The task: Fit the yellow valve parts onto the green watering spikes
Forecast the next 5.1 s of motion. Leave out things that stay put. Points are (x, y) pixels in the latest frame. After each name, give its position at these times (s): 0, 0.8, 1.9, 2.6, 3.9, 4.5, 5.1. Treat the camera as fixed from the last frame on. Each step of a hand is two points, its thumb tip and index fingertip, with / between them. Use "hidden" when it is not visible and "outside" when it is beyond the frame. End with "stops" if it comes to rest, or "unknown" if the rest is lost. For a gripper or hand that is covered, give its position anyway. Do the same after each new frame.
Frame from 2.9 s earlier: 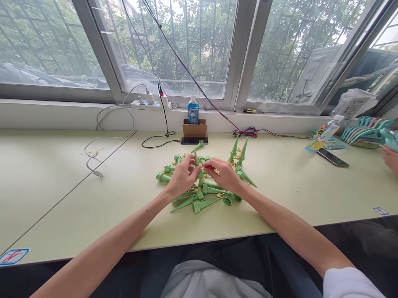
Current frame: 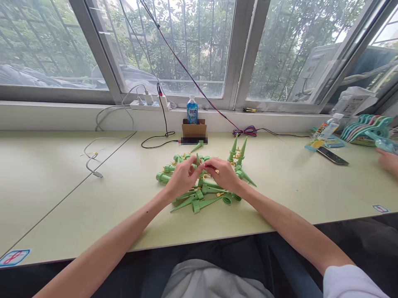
green watering spike: (198, 163) (198, 165) (190, 167) (194, 167) (198, 166) (199, 165) (197, 163)
left hand: (204, 165)/(201, 167) (191, 154)/(191, 153) (191, 156)/(190, 156) (188, 139)/(188, 144) (201, 168)/(201, 170) (202, 169)/(199, 172) (201, 166)/(197, 169)
right hand: (206, 167)/(204, 170) (206, 165)/(203, 169) (199, 169)/(197, 174) (202, 166)/(199, 170) (205, 167)/(202, 170) (204, 168)/(203, 171) (201, 173)/(199, 171)

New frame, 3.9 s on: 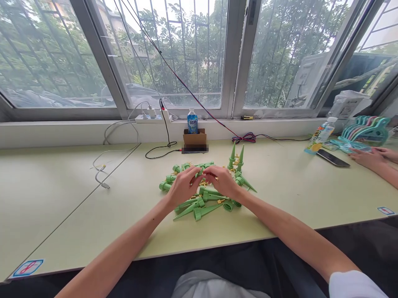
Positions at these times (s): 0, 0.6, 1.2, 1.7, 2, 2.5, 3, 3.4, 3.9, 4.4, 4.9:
right hand: (207, 174)/(203, 178) (205, 175)/(204, 179) (203, 181)/(200, 179) (204, 181)/(199, 179) (203, 181)/(198, 179) (204, 179)/(206, 186) (203, 176)/(201, 176) (204, 175)/(205, 181) (205, 175)/(212, 185) (205, 176)/(205, 181) (204, 175)/(200, 174)

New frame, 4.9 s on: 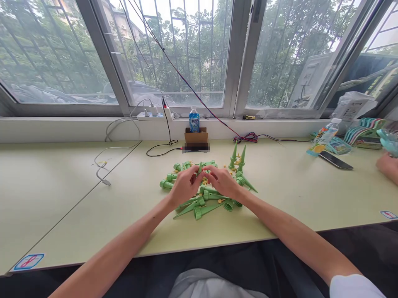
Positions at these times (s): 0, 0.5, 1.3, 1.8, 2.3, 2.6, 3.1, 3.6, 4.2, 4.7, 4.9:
right hand: (205, 174)/(200, 172) (205, 175)/(201, 178) (204, 177)/(203, 181) (204, 179)/(202, 181) (205, 181)/(202, 181) (205, 181)/(203, 181) (204, 182)/(205, 183) stops

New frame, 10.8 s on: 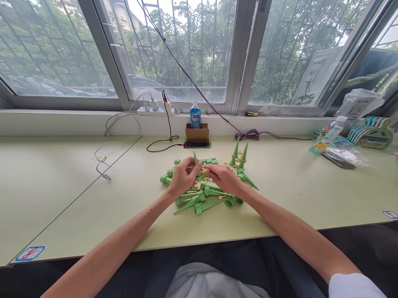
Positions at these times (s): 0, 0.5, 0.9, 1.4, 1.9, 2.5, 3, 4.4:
green watering spike: (197, 162) (197, 164) (199, 166) (199, 169) (199, 169) (198, 170) (198, 170) (203, 169)
left hand: (203, 164)/(200, 167) (203, 165)/(201, 169) (204, 167)/(201, 171) (198, 160)/(202, 170) (196, 157)/(203, 171) (197, 157)/(203, 172) (197, 157)/(203, 173) (203, 162)/(201, 165)
right hand: (205, 173)/(201, 171) (205, 174)/(208, 180) (206, 174)/(212, 181) (206, 173)/(212, 180) (206, 173)/(211, 180) (205, 174)/(211, 181) (206, 174)/(211, 182) (208, 170)/(211, 177)

